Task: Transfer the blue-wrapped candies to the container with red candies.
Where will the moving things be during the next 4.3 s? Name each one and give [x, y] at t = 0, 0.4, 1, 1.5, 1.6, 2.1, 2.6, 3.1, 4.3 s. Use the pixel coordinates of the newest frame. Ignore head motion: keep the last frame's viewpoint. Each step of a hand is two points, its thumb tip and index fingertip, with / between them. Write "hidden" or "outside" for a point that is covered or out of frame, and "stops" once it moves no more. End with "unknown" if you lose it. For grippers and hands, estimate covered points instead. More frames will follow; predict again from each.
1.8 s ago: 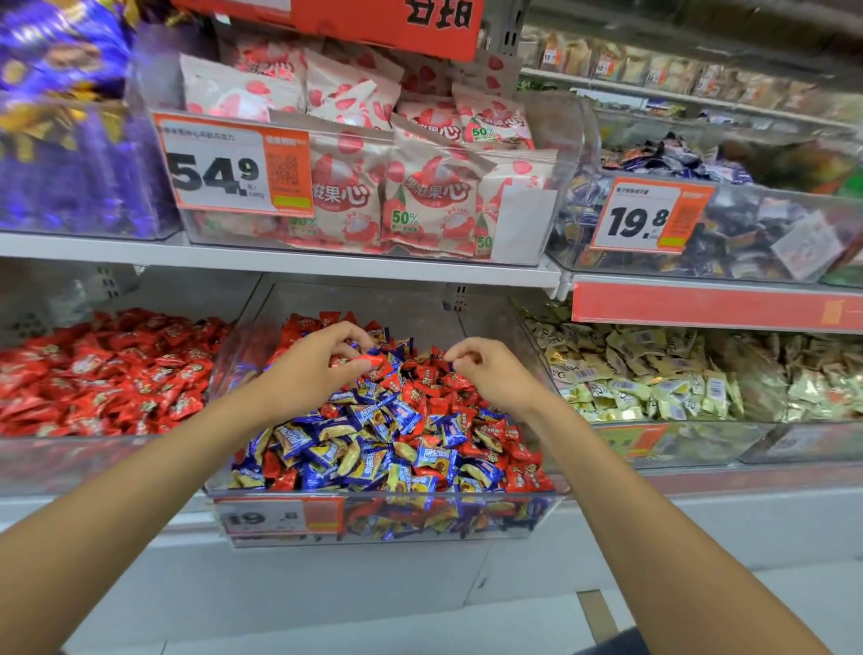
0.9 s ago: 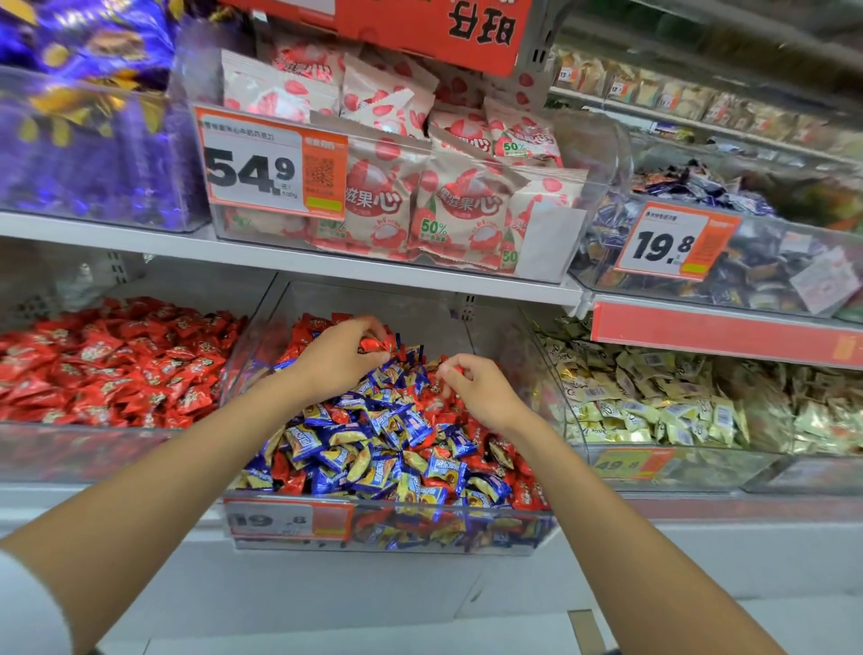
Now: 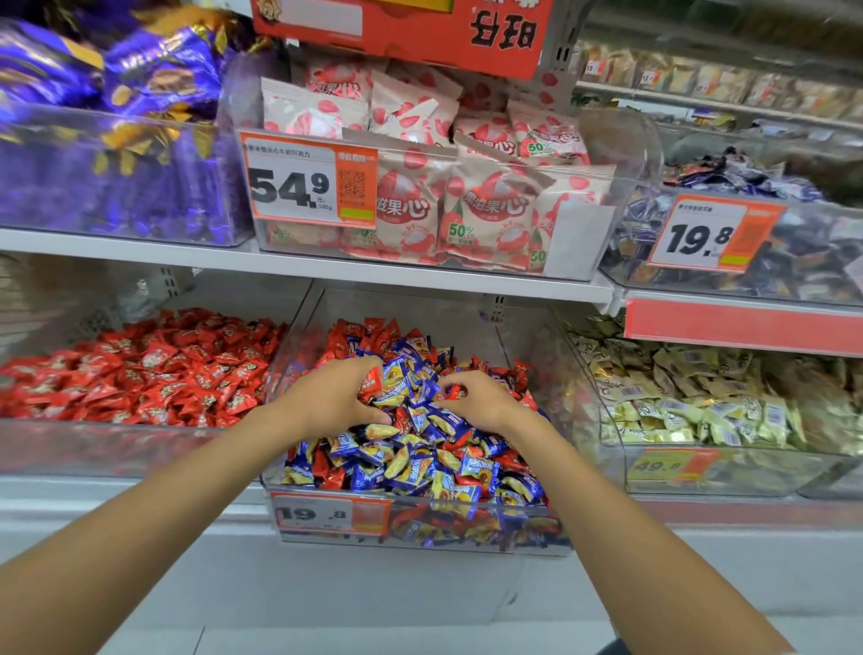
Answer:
handful of red-wrapped candies: [371, 384] [369, 359] [365, 392] [361, 360] [361, 358] [404, 372] [446, 411] [400, 365] hidden
handful of red-wrapped candies: [454, 392] [499, 372] [436, 402] [424, 405] [428, 406] [518, 391] [498, 437] [500, 393] hidden
left hand: [394, 418]/[378, 374] [398, 377]/[377, 369] [382, 419]/[366, 411] [391, 364]/[396, 354] [391, 364]/[394, 363] [441, 384]/[442, 379] [466, 440]/[467, 434] [428, 373]/[424, 372] [205, 362]/[185, 307]
right hand: [434, 400]/[434, 395] [475, 371]/[478, 384] [414, 415]/[412, 405] [403, 427]/[405, 411] [412, 430]/[416, 416] [475, 398]/[503, 414] [465, 462]/[468, 455] [491, 393]/[491, 401] [273, 348]/[267, 330]

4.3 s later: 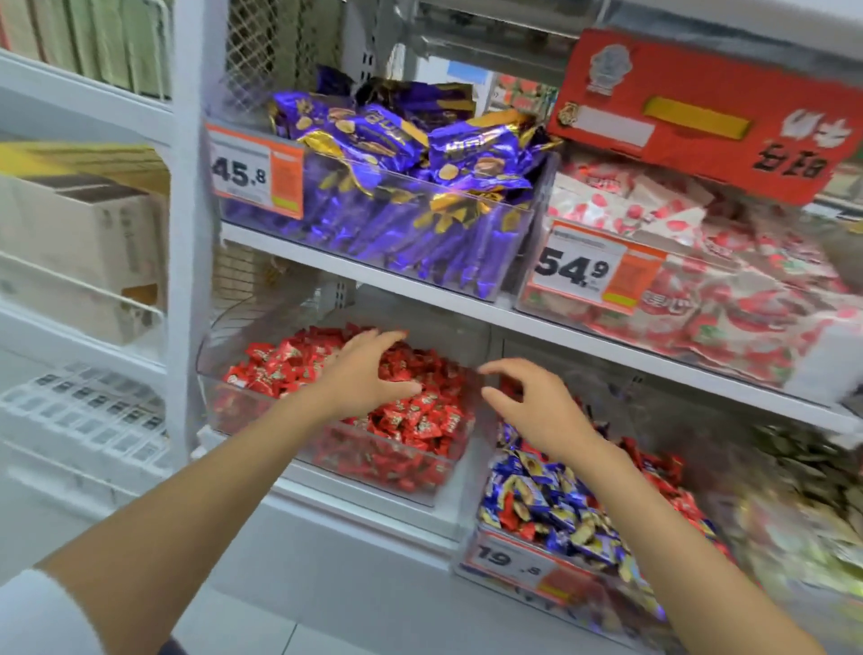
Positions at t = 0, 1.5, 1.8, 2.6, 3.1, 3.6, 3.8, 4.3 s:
handful of red-wrapped candies: hidden [584, 487] hidden hidden hidden hidden hidden [728, 591]
handful of red-wrapped candies: hidden [690, 469] [679, 482] [734, 490] [693, 524] [805, 512] outside outside
left hand: [428, 390]/[402, 334] [602, 516]/[604, 494] [603, 493]/[605, 477] [632, 459]/[659, 473] [627, 518]/[622, 512] [669, 467]/[676, 474] [760, 541]/[735, 559] [752, 631]/[757, 611]
right hand: [484, 391]/[477, 373] [674, 469]/[679, 468] [655, 490]/[654, 486] [712, 478]/[693, 473] [667, 531]/[689, 534] [776, 503]/[756, 504] [834, 518]/[829, 534] [841, 557]/[841, 575]

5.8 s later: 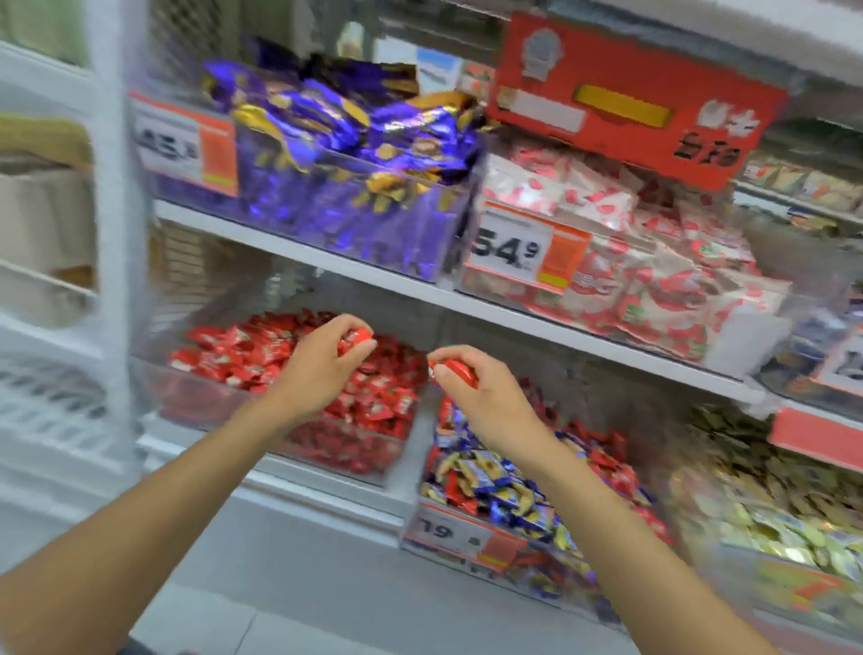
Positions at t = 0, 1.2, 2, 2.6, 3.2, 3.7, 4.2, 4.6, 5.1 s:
handful of red-wrapped candies: hidden hidden hidden hidden hidden [647, 464] [629, 484] [672, 468] [659, 495]
left hand: [371, 343]/[371, 335] [462, 391]/[455, 349] [459, 388]/[456, 346] [463, 389]/[450, 348] [548, 429]/[557, 423] [551, 479]/[547, 473] [546, 467]/[545, 459] [552, 434]/[527, 452] [547, 486]/[535, 489]
right hand: [436, 368]/[426, 363] [520, 454]/[511, 429] [532, 465]/[528, 436] [499, 487]/[495, 447] [635, 442]/[627, 420] [623, 462]/[630, 454] [621, 488]/[603, 459] [659, 457]/[651, 452] [647, 490]/[632, 481]

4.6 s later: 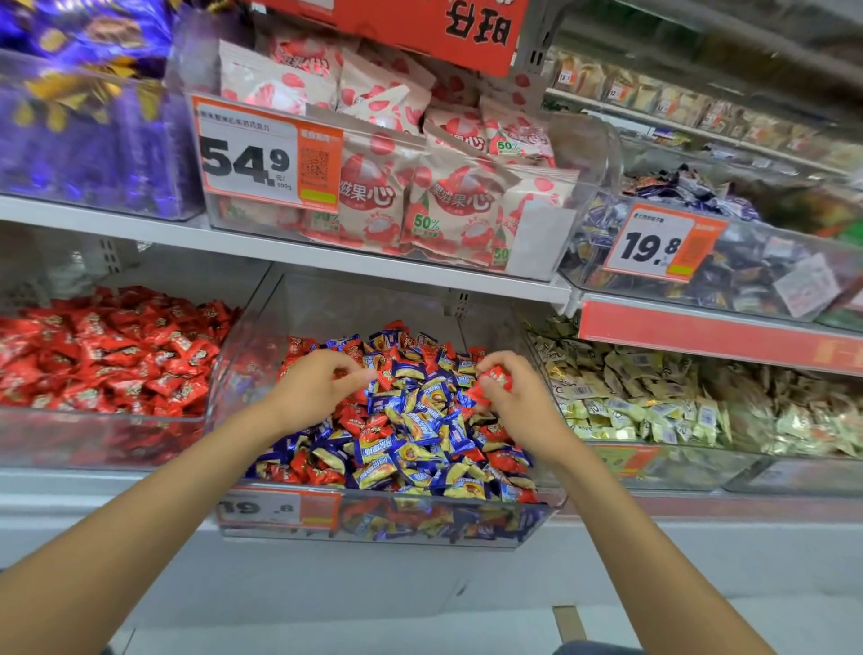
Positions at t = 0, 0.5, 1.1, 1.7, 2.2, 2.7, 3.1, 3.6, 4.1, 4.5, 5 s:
handful of red-wrapped candies: [495, 380] [491, 408] [506, 389] [468, 404] [496, 405] [486, 418] [485, 430] [425, 382] hidden hidden hidden
handful of red-wrapped candies: hidden [358, 418] hidden hidden [349, 389] [348, 391] [336, 394] [276, 363] hidden hidden hidden
left hand: [376, 372]/[357, 396] [377, 427]/[370, 432] [369, 392]/[373, 397] [374, 421]/[370, 417] [377, 387]/[393, 384] [382, 396]/[386, 398] [373, 399]/[376, 402] [323, 368]/[323, 364] [36, 272]/[31, 266] [252, 341]/[253, 310] [372, 376]/[373, 345]
right hand: [484, 372]/[474, 368] [478, 406]/[468, 401] [485, 385]/[479, 388] [443, 414]/[454, 412] [465, 409]/[478, 413] [455, 438]/[474, 429] [449, 447]/[457, 447] [395, 386]/[395, 374] [86, 349]/[113, 275] [356, 364]/[350, 337] [380, 380]/[386, 357]

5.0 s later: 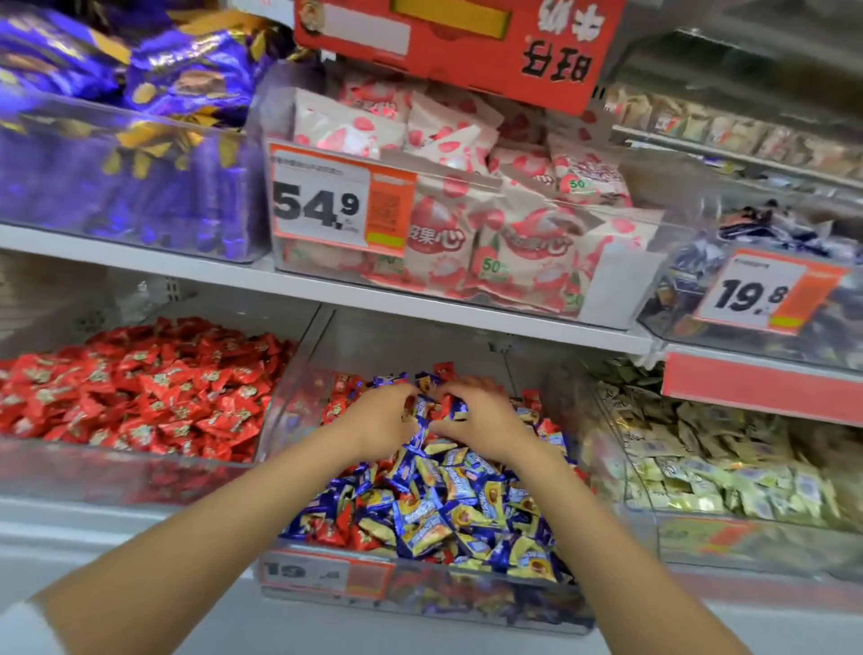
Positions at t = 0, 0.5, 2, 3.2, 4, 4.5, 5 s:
handful of red-wrapped candies: hidden [514, 399] [543, 384] [490, 384] [512, 399] [436, 400] [168, 340]
handful of red-wrapped candies: hidden hidden [442, 375] [383, 386] [425, 414] [346, 396] [21, 305]
left hand: [421, 421]/[421, 386] [449, 417]/[447, 402] [462, 381]/[456, 356] [401, 386]/[402, 366] [440, 428]/[442, 420] [362, 395]/[378, 382] [46, 313]/[55, 301]
right hand: [428, 424]/[434, 399] [516, 390]/[506, 382] [527, 381]/[516, 369] [483, 394]/[468, 382] [491, 407]/[494, 404] [415, 412]/[431, 412] [146, 358]/[164, 352]

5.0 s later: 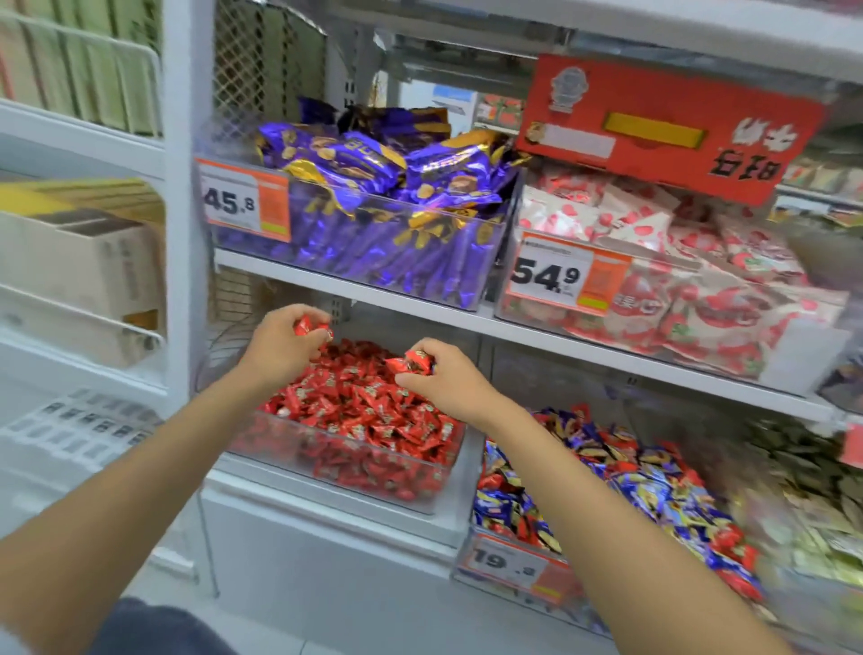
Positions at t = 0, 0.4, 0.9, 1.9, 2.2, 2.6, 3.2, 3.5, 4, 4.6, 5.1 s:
red-wrapped candy: hidden hidden hidden hidden hidden hidden hidden hidden [577, 452] [569, 428] [556, 432]
left hand: [323, 334]/[330, 326] [349, 383]/[328, 354] [343, 411]/[333, 367] [492, 426]/[496, 392] [492, 424]/[496, 389] [491, 424]/[494, 388] [546, 416]/[536, 380] [614, 484]/[613, 456] [592, 461]/[585, 420] [593, 434]/[581, 414] [566, 440]/[563, 440]
right hand: [394, 375]/[410, 372] [432, 391]/[438, 342] [400, 416]/[408, 416] [485, 505]/[486, 475] [564, 468]/[576, 456] [507, 532]/[491, 476] [671, 478]/[666, 455] [690, 458]/[684, 437] [701, 454]/[678, 439] [659, 435]/[647, 425] [659, 471]/[659, 459]

